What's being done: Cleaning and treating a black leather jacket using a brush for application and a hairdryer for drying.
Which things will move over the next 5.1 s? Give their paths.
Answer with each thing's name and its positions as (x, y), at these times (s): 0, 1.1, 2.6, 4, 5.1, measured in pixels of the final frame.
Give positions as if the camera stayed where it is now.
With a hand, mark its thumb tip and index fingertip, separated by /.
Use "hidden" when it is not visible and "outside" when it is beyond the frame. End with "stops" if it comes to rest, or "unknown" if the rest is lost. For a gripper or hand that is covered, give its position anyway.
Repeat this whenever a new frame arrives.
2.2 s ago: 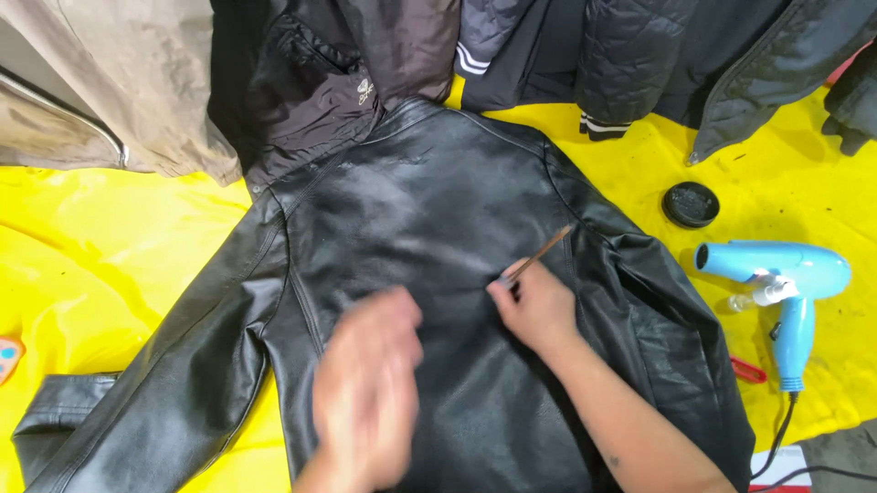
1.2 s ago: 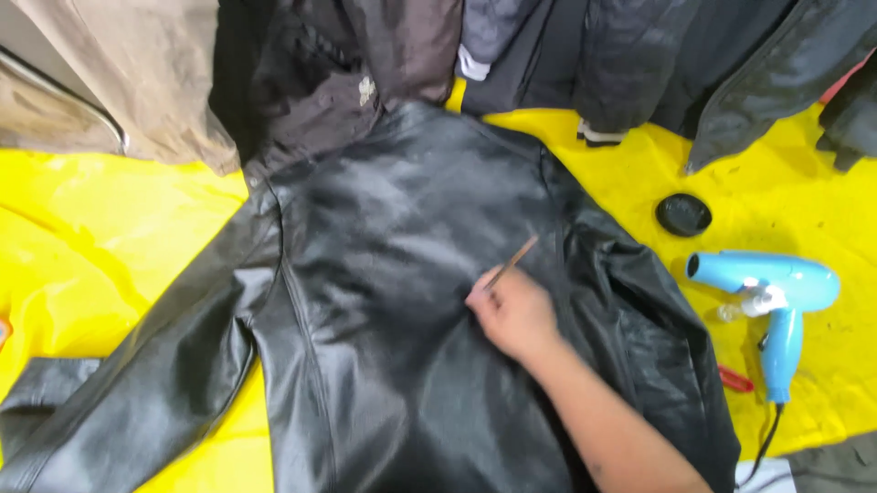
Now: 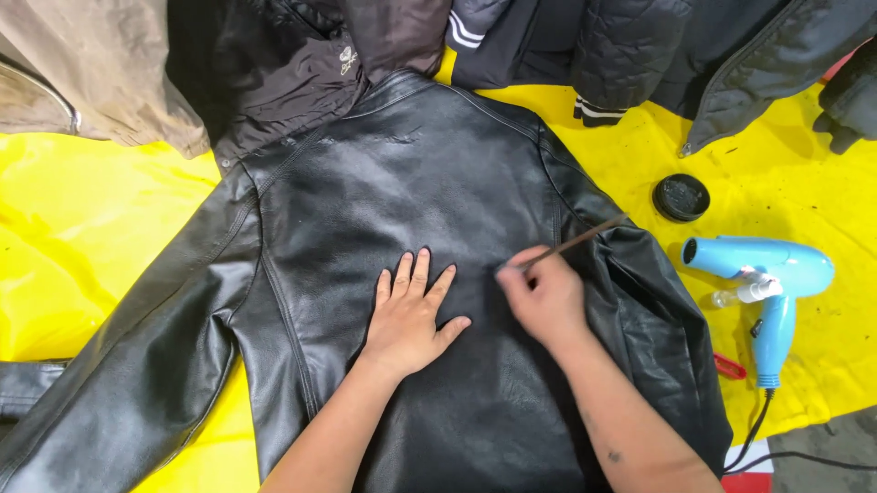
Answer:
wooden-handled applicator brush: (559, 246) (517, 269) (544, 243) (497, 259) (495, 240)
right hand: (503, 270)/(512, 266) (466, 294)/(470, 284) (504, 276)/(511, 271) (462, 283)/(465, 272) (461, 269)/(463, 257)

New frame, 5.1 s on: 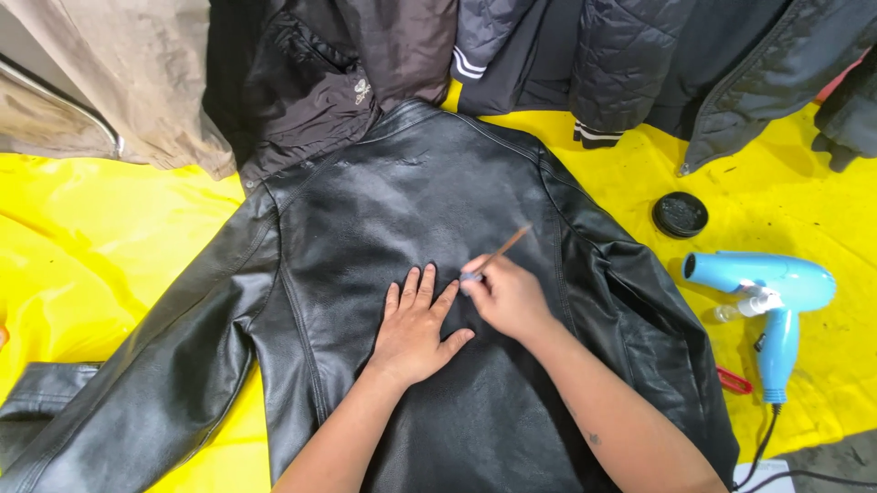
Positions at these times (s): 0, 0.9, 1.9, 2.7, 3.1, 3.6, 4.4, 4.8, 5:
wooden-handled applicator brush: (496, 253) (521, 264) (797, 165) (714, 173) (695, 149) (520, 202) (525, 228) (557, 224) (527, 266)
right hand: (464, 282)/(466, 270) (470, 282)/(476, 284) (723, 193)/(732, 188) (689, 190)/(688, 192) (618, 180)/(621, 177) (490, 226)/(499, 220) (470, 255)/(476, 250) (508, 249)/(515, 244) (480, 290)/(488, 284)

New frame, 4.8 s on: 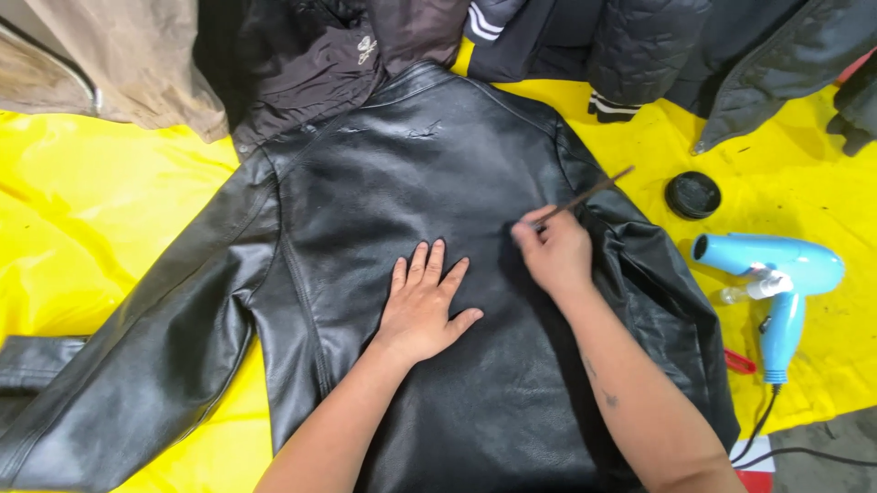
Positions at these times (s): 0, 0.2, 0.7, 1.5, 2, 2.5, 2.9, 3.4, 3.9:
wooden-handled applicator brush: (573, 201) (540, 244) (560, 232) (579, 234) (593, 229) (598, 228) stops
right hand: (520, 226)/(527, 221) (490, 267)/(498, 261) (512, 261)/(518, 255) (526, 258)/(530, 252) (532, 258)/(536, 252) (548, 253)/(546, 252) (551, 257)/(554, 259) (554, 267)/(555, 266) (557, 257)/(561, 262)

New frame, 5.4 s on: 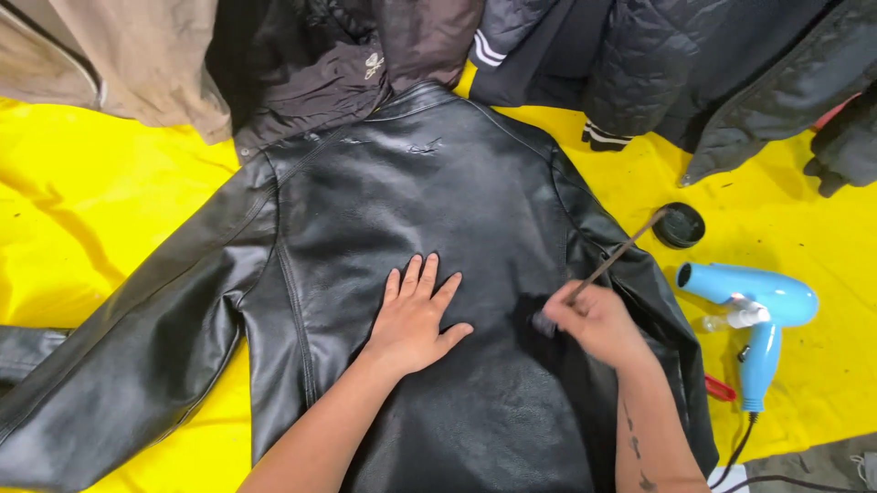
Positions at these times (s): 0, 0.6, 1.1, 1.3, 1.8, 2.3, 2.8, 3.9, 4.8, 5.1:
wooden-handled applicator brush: (600, 268) (601, 328) (628, 332) (614, 345) (604, 356) (579, 332) (590, 362) (602, 345) (585, 342) (578, 316)
left hand: (469, 327)/(456, 277) (471, 328)/(458, 279) (554, 383)/(545, 319) (555, 382)/(545, 320) (553, 386)/(538, 314) (559, 397)/(533, 317) (554, 395)/(534, 319) (555, 396)/(533, 319) (494, 337)/(473, 276) (477, 322)/(457, 267)
right hand: (546, 306)/(547, 307) (563, 342)/(562, 337) (575, 335)/(569, 330) (572, 343)/(567, 341) (566, 352)/(561, 351) (541, 318)/(547, 320) (546, 343)/(548, 344) (552, 328)/(555, 323) (543, 337)/(542, 329) (518, 341)/(523, 333)

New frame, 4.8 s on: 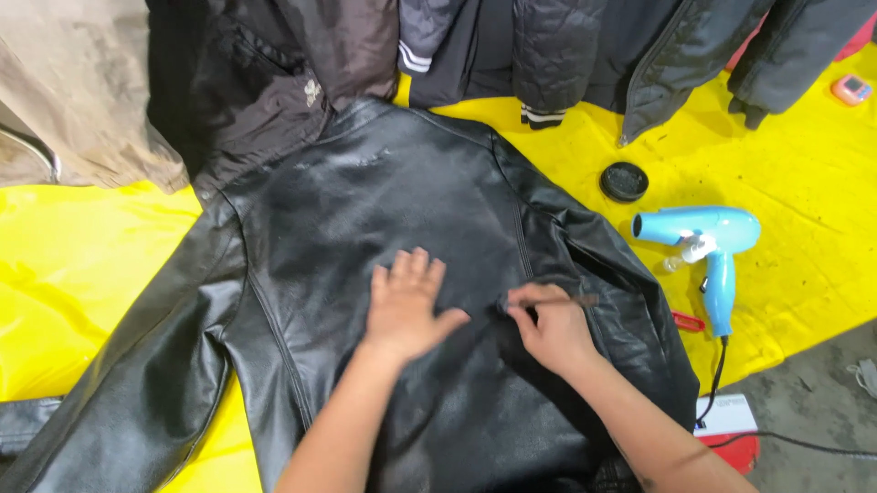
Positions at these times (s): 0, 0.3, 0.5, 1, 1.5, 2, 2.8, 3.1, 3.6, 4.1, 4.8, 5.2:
wooden-handled applicator brush: (550, 303) (536, 279) (506, 296) (501, 286) (495, 284) (477, 273) (469, 287) (470, 331) (467, 347) (513, 320) (551, 272) (563, 281)
left hand: (465, 316)/(436, 265) (447, 306)/(420, 260) (446, 305)/(420, 261) (446, 305)/(419, 260) (447, 306)/(421, 261) (440, 301)/(422, 261) (421, 299)/(422, 263) (426, 298)/(423, 261) stops
right hand: (511, 306)/(510, 300) (488, 314)/(491, 306) (469, 320)/(488, 326) (471, 307)/(480, 307) (461, 313)/(470, 308) (449, 299)/(456, 294) (446, 339)/(446, 330) (446, 369)/(450, 367) (446, 390)/(451, 388) (490, 360)/(493, 353) (515, 308)/(517, 306) (531, 319)/(530, 313)

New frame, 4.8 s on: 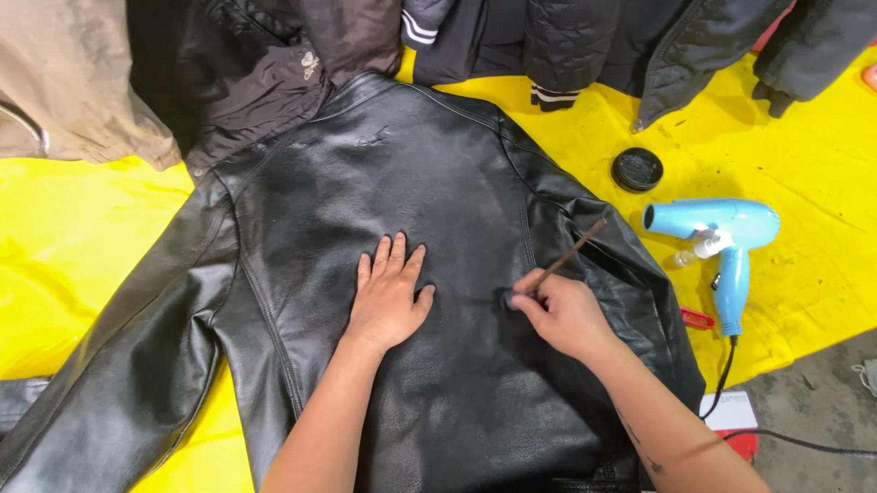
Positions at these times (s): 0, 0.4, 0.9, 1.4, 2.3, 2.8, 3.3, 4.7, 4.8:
wooden-handled applicator brush: (556, 263) (569, 273) (668, 126) (667, 123) (521, 352) (576, 328) (569, 308) (529, 353) (539, 323)
left hand: (430, 289)/(420, 251) (429, 288)/(420, 251) (430, 287)/(420, 249) (431, 288)/(420, 250) (476, 385)/(485, 330) (476, 387)/(474, 337) (475, 388)/(475, 338) (481, 389)/(475, 344) (479, 386)/(475, 348)
right hand: (516, 300)/(519, 297) (532, 312)/(532, 305) (655, 128)/(654, 126) (654, 151)/(652, 163) (479, 387)/(490, 378) (512, 351)/(512, 352) (506, 336)/(507, 337) (502, 378)/(503, 378) (500, 353)/(500, 355)

